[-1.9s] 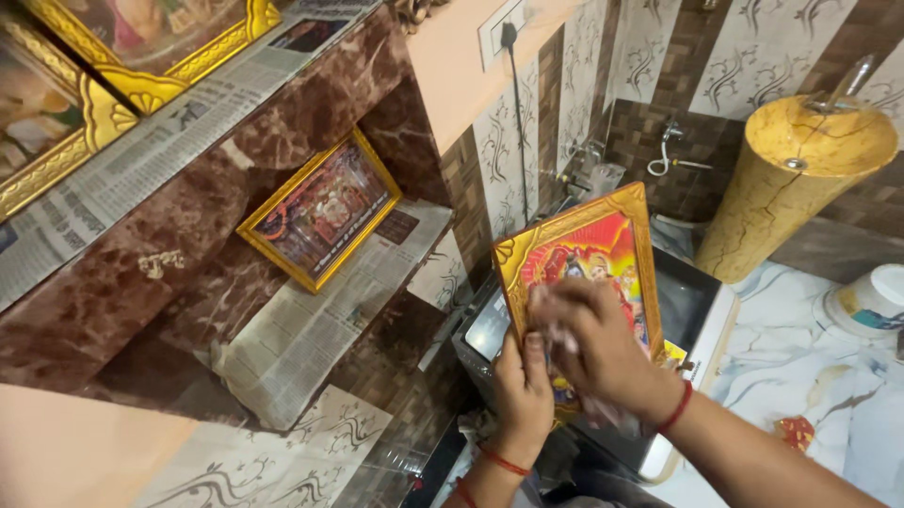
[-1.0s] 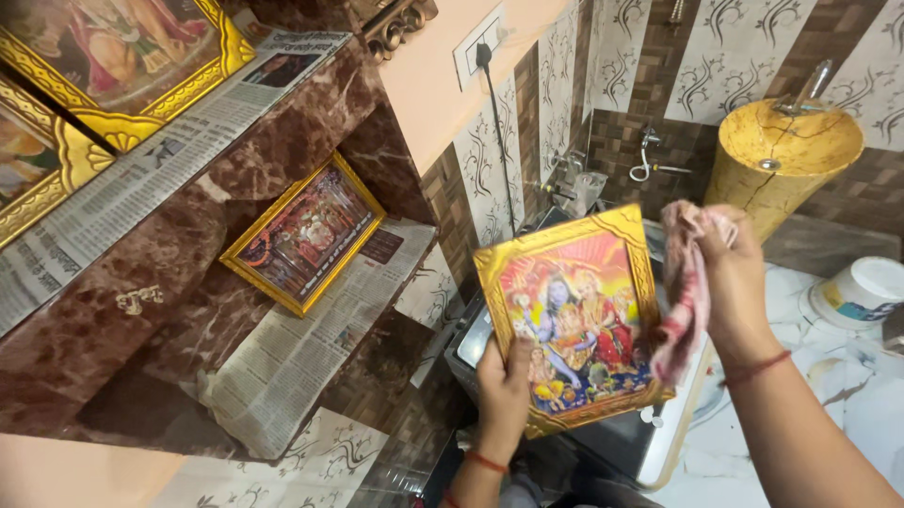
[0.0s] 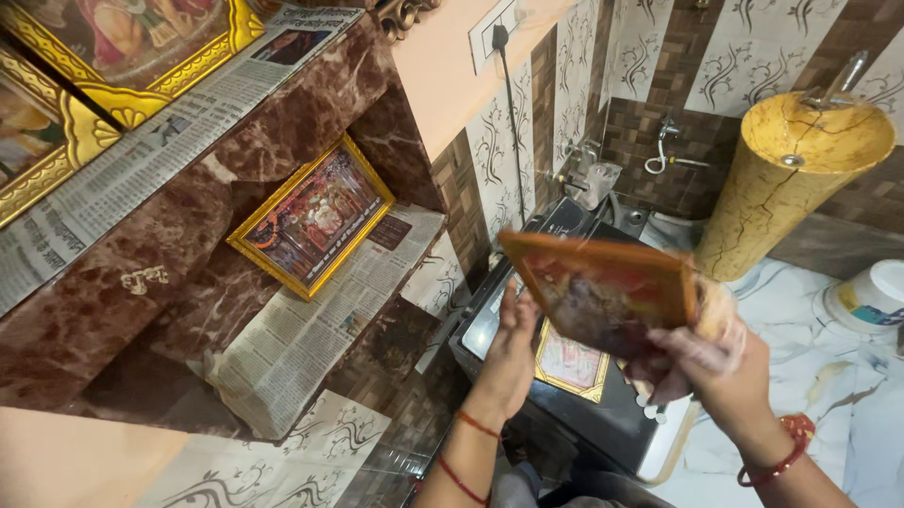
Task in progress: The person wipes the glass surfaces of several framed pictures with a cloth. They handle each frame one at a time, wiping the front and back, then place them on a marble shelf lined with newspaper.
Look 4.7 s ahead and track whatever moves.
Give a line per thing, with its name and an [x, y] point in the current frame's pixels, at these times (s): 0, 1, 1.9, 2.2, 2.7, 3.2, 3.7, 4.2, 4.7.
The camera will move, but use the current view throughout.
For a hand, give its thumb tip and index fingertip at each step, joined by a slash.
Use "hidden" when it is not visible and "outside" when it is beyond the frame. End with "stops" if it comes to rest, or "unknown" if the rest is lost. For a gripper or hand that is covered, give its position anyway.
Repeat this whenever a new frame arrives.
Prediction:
gold-framed Shiva family picture: [603, 296] [587, 337] [579, 308] [576, 323] [582, 341] [546, 298] [552, 312] [584, 274] [539, 252]
pink cloth: [695, 346] [705, 309] [603, 375] [620, 375] [661, 315] [590, 380] [650, 320] [628, 366] [652, 339]
left hand: [517, 304]/[521, 277] [548, 349]/[543, 326] [512, 315]/[532, 315] [543, 332]/[543, 325] [542, 346]/[541, 353] [478, 307]/[486, 292] [482, 308]/[496, 293] [491, 313]/[494, 292] [461, 300]/[474, 284]
right hand: [659, 341]/[660, 324] [691, 320]/[718, 263] [573, 392]/[555, 359] [633, 365]/[619, 343] [678, 256]/[661, 241] [601, 390]/[580, 373] [621, 348]/[596, 324] [641, 302]/[631, 297] [685, 271]/[660, 273]

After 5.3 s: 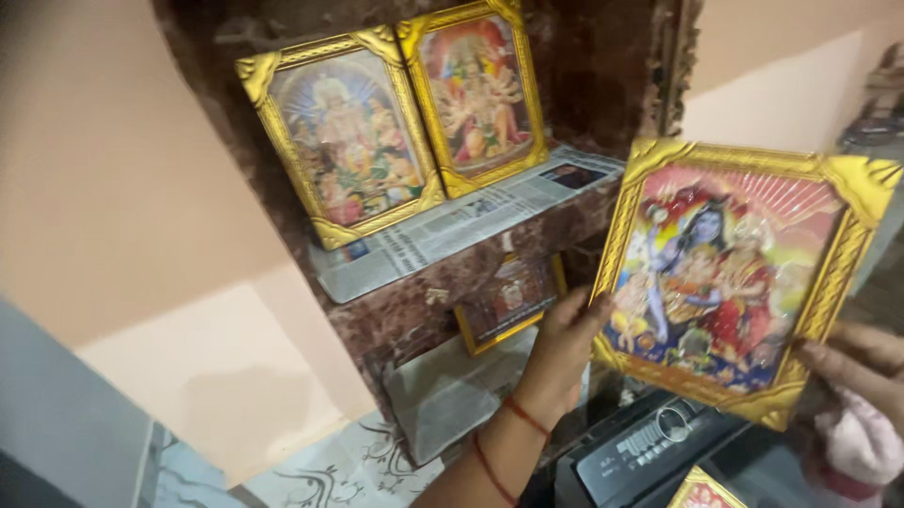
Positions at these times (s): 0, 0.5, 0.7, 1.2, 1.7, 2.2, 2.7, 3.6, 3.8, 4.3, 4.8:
gold-framed Shiva family picture: [727, 277] [724, 112] [691, 98] [642, 85] [619, 78] [601, 78] [592, 79] [589, 88] [592, 88] [583, 81] [583, 81]
pink cloth: [855, 444] [790, 339] [757, 283] [698, 241] [666, 225] [643, 221] [650, 239] [647, 251] [646, 249] [681, 274] [644, 278]
left hand: [609, 302]/[621, 299] [592, 165]/[585, 152] [580, 194]/[557, 169] [554, 230]/[546, 196] [542, 224]/[547, 196] [542, 226]/[546, 191] [539, 231]/[543, 193] stops
right hand: [821, 346]/[816, 318] [815, 222]/[792, 194] [757, 141]/[743, 144] [688, 127]/[699, 150] [659, 121]/[669, 131] [631, 118]/[644, 137] [630, 136]/[637, 152] [623, 153]/[632, 178] [620, 154]/[631, 176] [661, 175]/[655, 173] [623, 188]/[624, 184]

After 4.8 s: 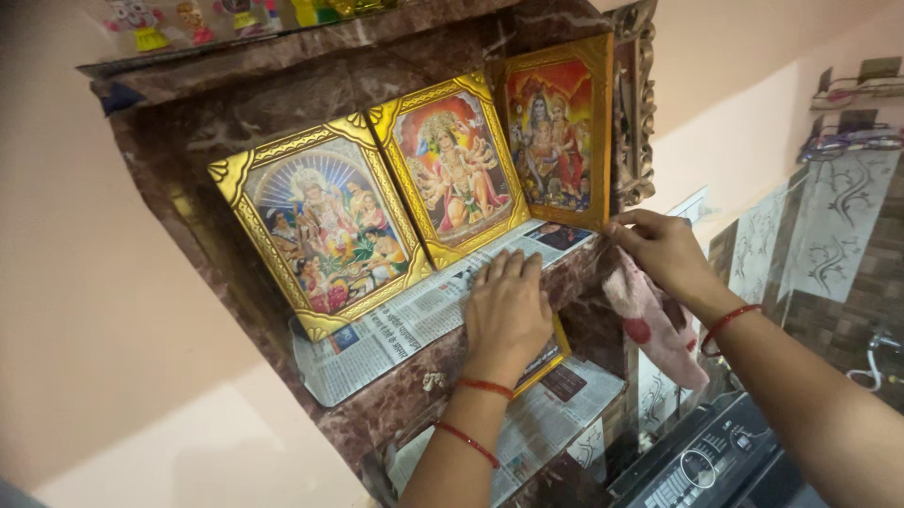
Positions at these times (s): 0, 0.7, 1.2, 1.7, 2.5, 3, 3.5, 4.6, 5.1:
pink cloth: [653, 317] [641, 336] [463, 464] [419, 416] [423, 410] [431, 421] stops
gold-framed Hanuman picture: [452, 168] [452, 168] [452, 168] [441, 147] [451, 143] [456, 155] [454, 150] [448, 160] [449, 170]
left hand: [544, 292]/[533, 253] [498, 271]/[472, 248] [465, 392]/[444, 328] [418, 405]/[377, 351] [423, 410]/[375, 350] [428, 423]/[387, 360] [428, 422]/[383, 361] [429, 418]/[389, 357] [436, 424]/[390, 356]
right hand: [614, 229]/[613, 222] [590, 237]/[573, 237] [437, 251]/[417, 238] [438, 245]/[405, 225] [430, 242]/[403, 226] [509, 176]/[495, 159] [509, 185]/[491, 176] [471, 258]/[453, 248] [595, 187]/[604, 175]

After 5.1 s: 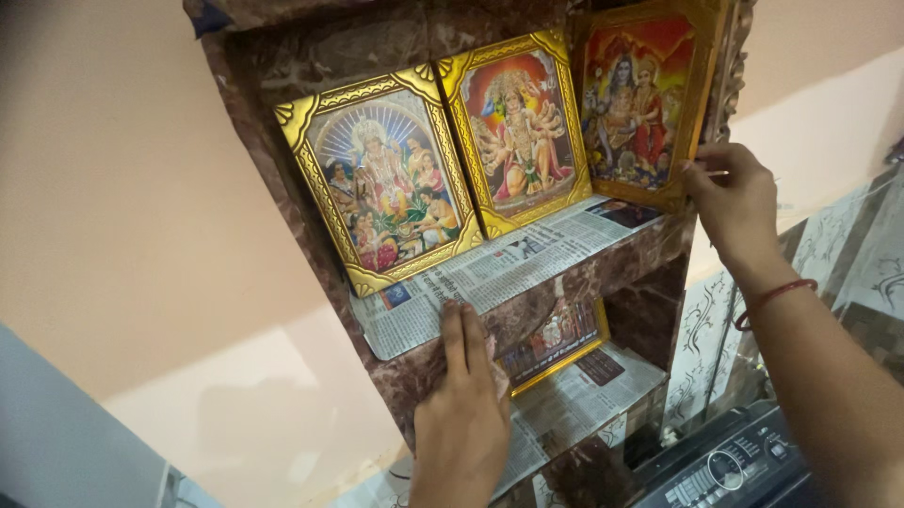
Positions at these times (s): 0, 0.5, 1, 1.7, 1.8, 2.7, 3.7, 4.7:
gold-framed Shiva family picture: [646, 104] [643, 108] [640, 110] [635, 111] [632, 111] [631, 119] stops
pink cloth: [499, 374] [499, 372] [500, 371] [496, 369] [495, 367] [628, 406] outside [735, 502]
left hand: [501, 376]/[463, 306] [504, 374]/[465, 303] [504, 378]/[467, 305] [503, 379]/[463, 302] [503, 376]/[463, 300] [600, 355]/[582, 312] outside [722, 466]/[716, 444]
right hand: [684, 165]/[694, 154] [680, 175]/[682, 171] [682, 174]/[685, 172] [676, 194]/[683, 196] [679, 195]/[686, 195] [699, 309]/[689, 285] outside [780, 399]/[766, 376]

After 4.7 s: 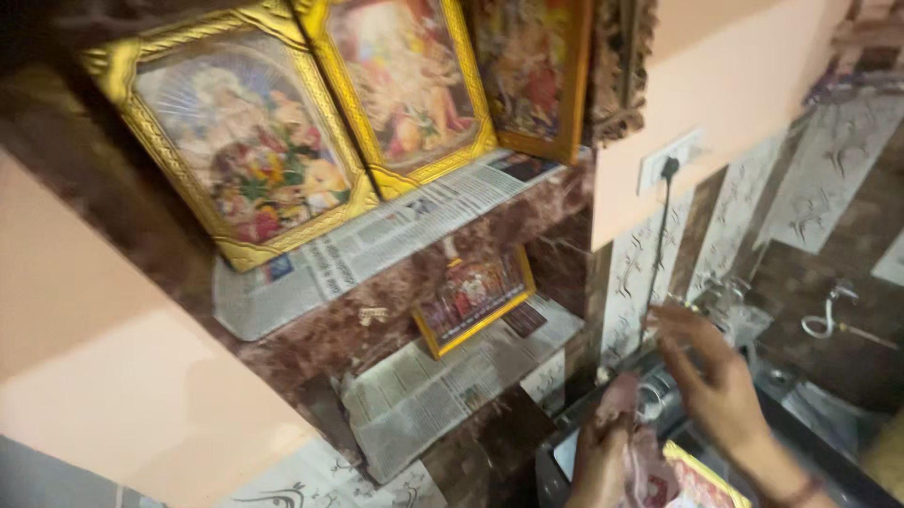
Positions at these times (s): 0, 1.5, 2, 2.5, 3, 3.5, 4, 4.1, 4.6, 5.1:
pink cloth: [638, 444] [699, 472] outside outside outside outside outside [701, 502] [741, 453] [718, 448]
gold-framed Durga picture: [702, 483] [702, 483] [702, 483] [686, 464] [687, 463] [687, 433] [721, 446] [713, 451] [708, 484] [704, 488]
left hand: [627, 413]/[623, 392] [715, 507]/[702, 456] outside [621, 502]/[617, 496] [626, 490]/[622, 495] [636, 482]/[637, 490] [664, 492]/[672, 488] [660, 495]/[664, 484] [655, 490]/[660, 478] [648, 478]/[654, 460]
right hand: [667, 347]/[657, 326] [708, 448]/[717, 439] outside outside outside outside outside outside/[687, 496] [714, 487]/[713, 452] [709, 476]/[710, 451]

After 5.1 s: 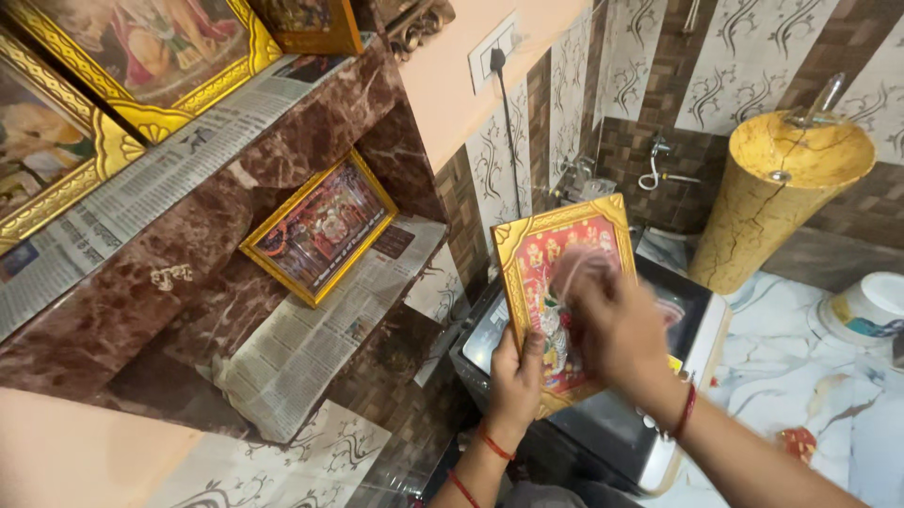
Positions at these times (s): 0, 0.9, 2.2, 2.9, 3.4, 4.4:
pink cloth: [590, 279] [619, 262] [554, 318] [623, 337] [631, 335] [586, 238]
gold-framed Durga picture: [571, 303] [586, 302] [575, 294] [552, 277] [561, 276] [587, 309]
left hand: [541, 331]/[545, 316] [557, 331]/[556, 318] [527, 322]/[536, 306] [515, 315]/[528, 301] [522, 315]/[535, 303] [577, 336]/[566, 326]
right hand: [589, 307]/[584, 285] [600, 303]/[600, 282] [552, 363]/[548, 331] [638, 355]/[627, 333] [651, 336]/[640, 323] [575, 243]/[571, 199]

